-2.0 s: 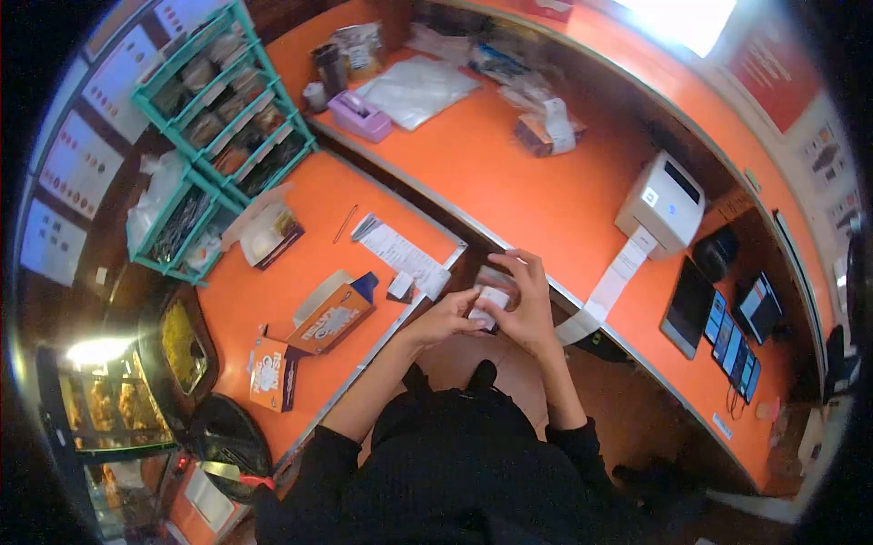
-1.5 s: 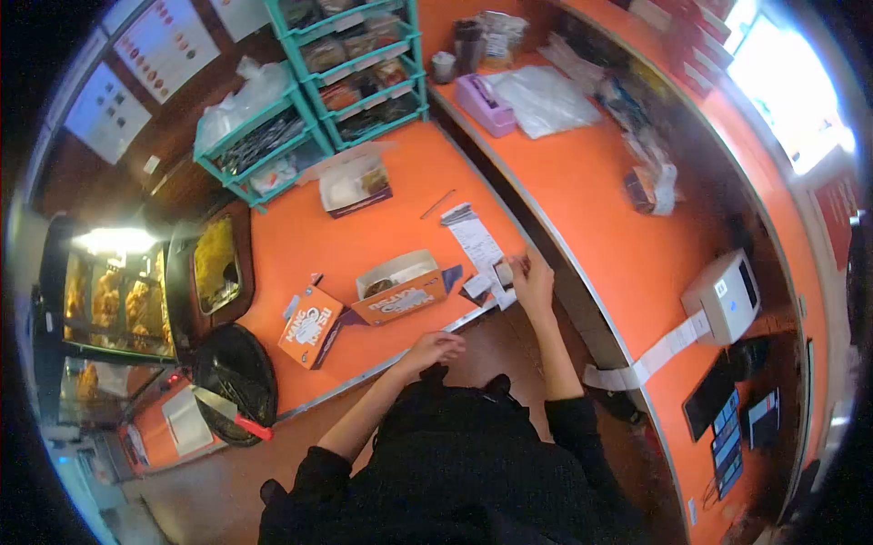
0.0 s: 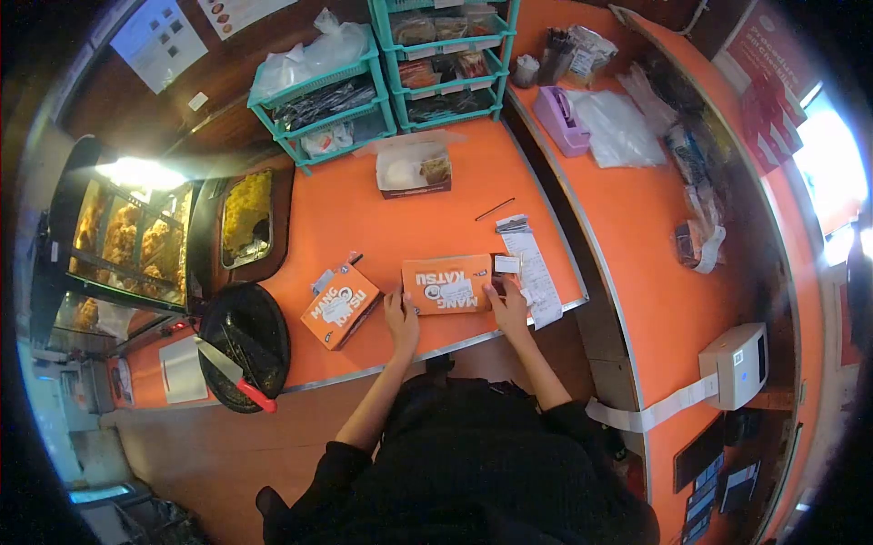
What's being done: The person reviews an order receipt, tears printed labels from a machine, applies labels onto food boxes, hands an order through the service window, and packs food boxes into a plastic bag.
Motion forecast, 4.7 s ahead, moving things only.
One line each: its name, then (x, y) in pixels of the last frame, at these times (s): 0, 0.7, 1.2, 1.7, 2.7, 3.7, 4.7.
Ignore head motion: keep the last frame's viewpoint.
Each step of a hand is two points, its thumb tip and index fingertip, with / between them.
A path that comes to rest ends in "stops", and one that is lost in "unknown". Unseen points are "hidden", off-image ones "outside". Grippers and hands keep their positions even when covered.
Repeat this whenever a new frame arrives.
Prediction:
orange Mang Katsu food box: (447, 285) (445, 286) (438, 295) (446, 294) (383, 263) (330, 299) (330, 299)
orange Mang Katsu food box: (413, 169) (413, 169) (413, 169) (413, 169) (413, 169) (413, 208) (417, 204)
left hand: (407, 294)/(401, 286) (409, 264)/(408, 263) (457, 267)/(446, 261) (474, 294)/(449, 266) (402, 267)/(365, 223) (388, 218)/(369, 223) (388, 207)/(378, 202)
right hand: (488, 285)/(495, 279) (474, 256)/(475, 260) (519, 211)/(525, 207) (582, 129)/(579, 137) (430, 201)/(447, 170) (435, 190)/(458, 182) (440, 175)/(439, 158)

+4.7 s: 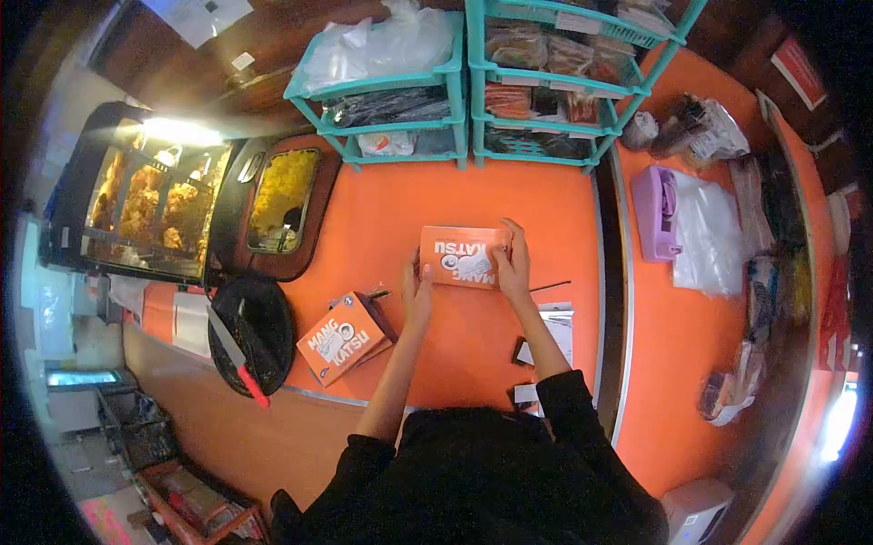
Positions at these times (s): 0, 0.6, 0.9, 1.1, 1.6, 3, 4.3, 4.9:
orange Mang Katsu food box: (462, 256) (460, 257) (463, 260) (464, 262) (460, 319) (470, 323) hidden (451, 322)
clear plastic carrier bag: hidden hidden hidden hidden hidden hidden (715, 244) (773, 300)
left hand: (425, 265)/(418, 249) (421, 243)/(423, 232) (433, 236)/(434, 231) (433, 231)/(434, 223) (500, 322)/(501, 303) (508, 359)/(507, 307) (715, 226)/(711, 212) (707, 322)/(705, 299)
right hand: (495, 248)/(502, 225) (497, 237)/(498, 233) (496, 236)/(500, 239) (494, 239)/(494, 242) (662, 251)/(677, 250) (662, 305)/(678, 296) (715, 265)/(719, 258) (817, 324)/(811, 326)

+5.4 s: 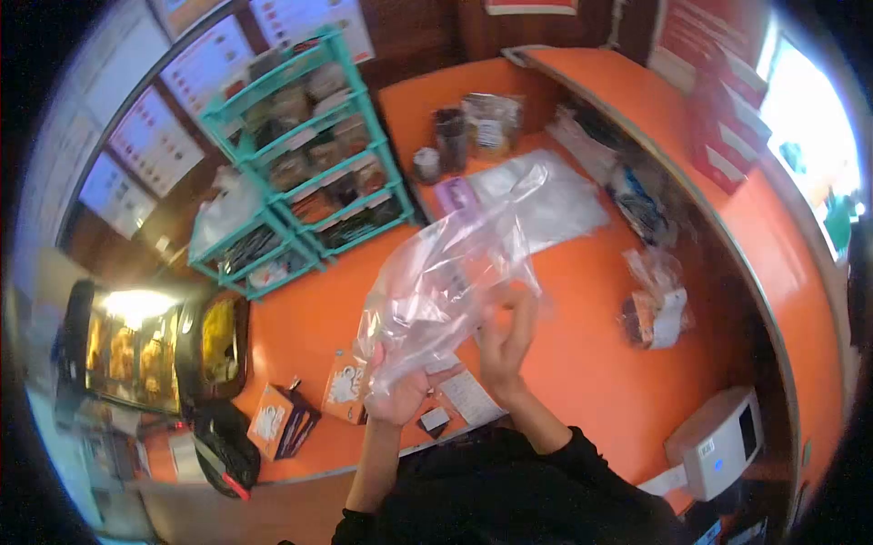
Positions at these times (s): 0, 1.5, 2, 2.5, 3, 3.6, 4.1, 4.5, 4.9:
clear plastic carrier bag: (443, 279) (390, 320) (383, 328) (381, 330) (387, 316) (363, 338) (416, 336) (387, 344) (384, 342)
left hand: (375, 345)/(415, 317) (283, 330)/(287, 321) (274, 345)/(263, 343) (338, 343)/(345, 329) (321, 357)/(315, 335) (305, 355)/(299, 332) (348, 359)/(346, 336) (343, 391)/(335, 359) (342, 389)/(331, 361)
right hand: (476, 315)/(479, 301) (506, 305)/(521, 299) (495, 309)/(514, 323) (461, 303)/(473, 275) (502, 294)/(513, 267) (441, 330)/(441, 318) (488, 340)/(493, 308) (672, 299)/(668, 293) (678, 329)/(691, 320)

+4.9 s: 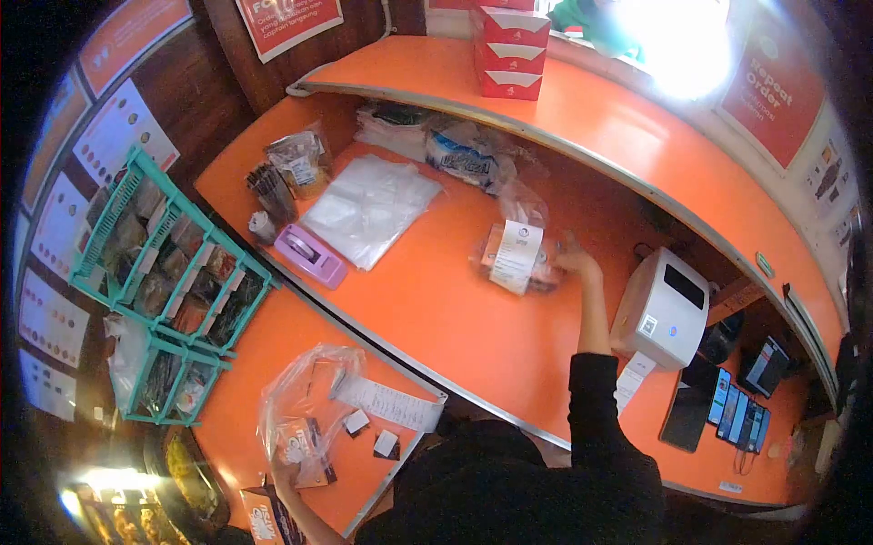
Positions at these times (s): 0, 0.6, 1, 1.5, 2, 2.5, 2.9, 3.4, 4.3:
orange Mang Katsu food box: (304, 452) (304, 452) (304, 452) (304, 452) (304, 452) (304, 452) (304, 452) (306, 458) (246, 389)
clear plastic carrier bag: (308, 402) (310, 405) (309, 402) (314, 406) (304, 398) (254, 386) (264, 383) (270, 388) (266, 393)
bagged food order with receipt: (518, 253) (528, 242) (628, 115) (602, 83) (542, 110) hidden hidden hidden hidden
left hand: (299, 461)/(277, 442) (295, 464)/(276, 444) (296, 463)/(275, 442) (295, 461)/(274, 443) (273, 433)/(261, 424) (230, 438)/(221, 424) (248, 423)/(236, 404) (262, 433)/(234, 414) (257, 440)/(233, 419)
right hand: (550, 243)/(561, 228) (543, 202)/(530, 190) (677, 45)/(643, 40) (580, 147)/(580, 152) (344, 331)/(341, 324) (273, 367)/(254, 334) (282, 380)/(268, 363) (297, 450)/(257, 461) (237, 412)/(225, 377)

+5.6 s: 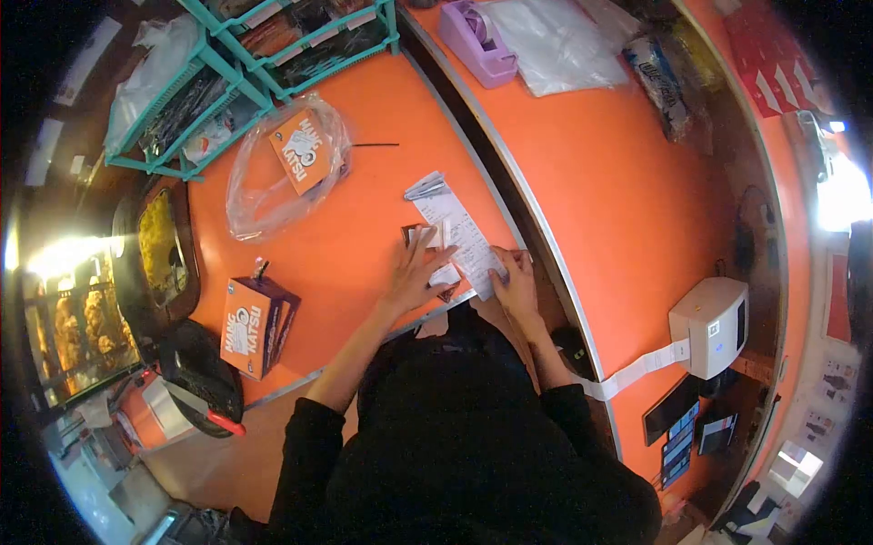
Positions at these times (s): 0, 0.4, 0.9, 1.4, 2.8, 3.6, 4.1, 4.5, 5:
dark sauce packet with white label: (445, 278) (445, 278) (430, 273) (427, 273) (418, 266) stops
left hand: (449, 288)/(456, 248) (441, 290)/(444, 272) (423, 260)/(420, 254) (429, 268)/(428, 255) (274, 271)/(273, 262) (206, 277)/(202, 267) (198, 281)/(193, 272) (202, 284)/(199, 275) (211, 243)/(210, 232)
right hand: (495, 273)/(495, 248) (493, 269)/(491, 246) (497, 261)/(491, 244) (499, 260)/(491, 245) (153, 128)/(147, 117) (119, 79)/(132, 66) (113, 49)/(119, 40) (118, 80)/(124, 63) (103, 109)/(103, 93)

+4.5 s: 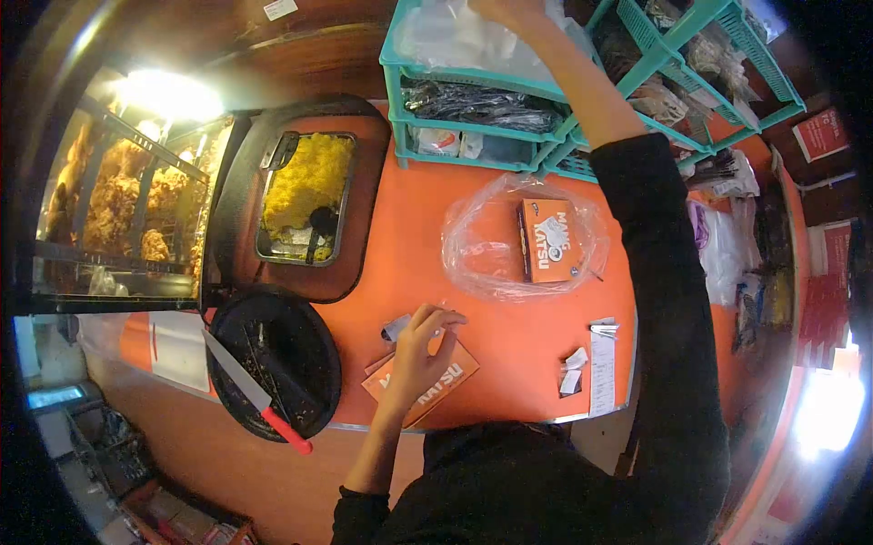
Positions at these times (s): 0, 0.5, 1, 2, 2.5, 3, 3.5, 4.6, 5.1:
orange Mang Katsu food box: (377, 365) (377, 365) (377, 365) (377, 365) (377, 365) (412, 372) (554, 218) (568, 240) (568, 240)
orange Mang Katsu food box: (423, 377) (423, 377) (423, 377) (499, 231) (505, 239) stops
clear plastic carrier bag: (524, 238) (524, 238) (524, 235) (530, 240) (528, 243) (524, 243) (519, 239) (519, 235) (547, 250)
slim sachet with white label: (397, 328) (397, 328) (397, 328) (397, 328) (397, 328) (397, 328) (397, 328) (453, 227) hidden
small clear plastic pouch: hidden (611, 59) (505, 232) hidden hidden hidden hidden hidden hidden
left hand: (451, 328)/(461, 320) (461, 280)/(463, 267) (456, 260)/(456, 211) (484, 275)/(461, 208) (473, 285)/(474, 229) (482, 270)/(466, 225) (461, 266)/(460, 224) (453, 271)/(462, 226) (580, 352)/(587, 338)
right hand: outside (562, 51)/(575, 35) (488, 289)/(483, 271) (474, 252)/(519, 215) (480, 294)/(491, 271) (461, 405)/(424, 384) (538, 241)/(578, 214) (468, 253)/(478, 234) (576, 376)/(579, 366)

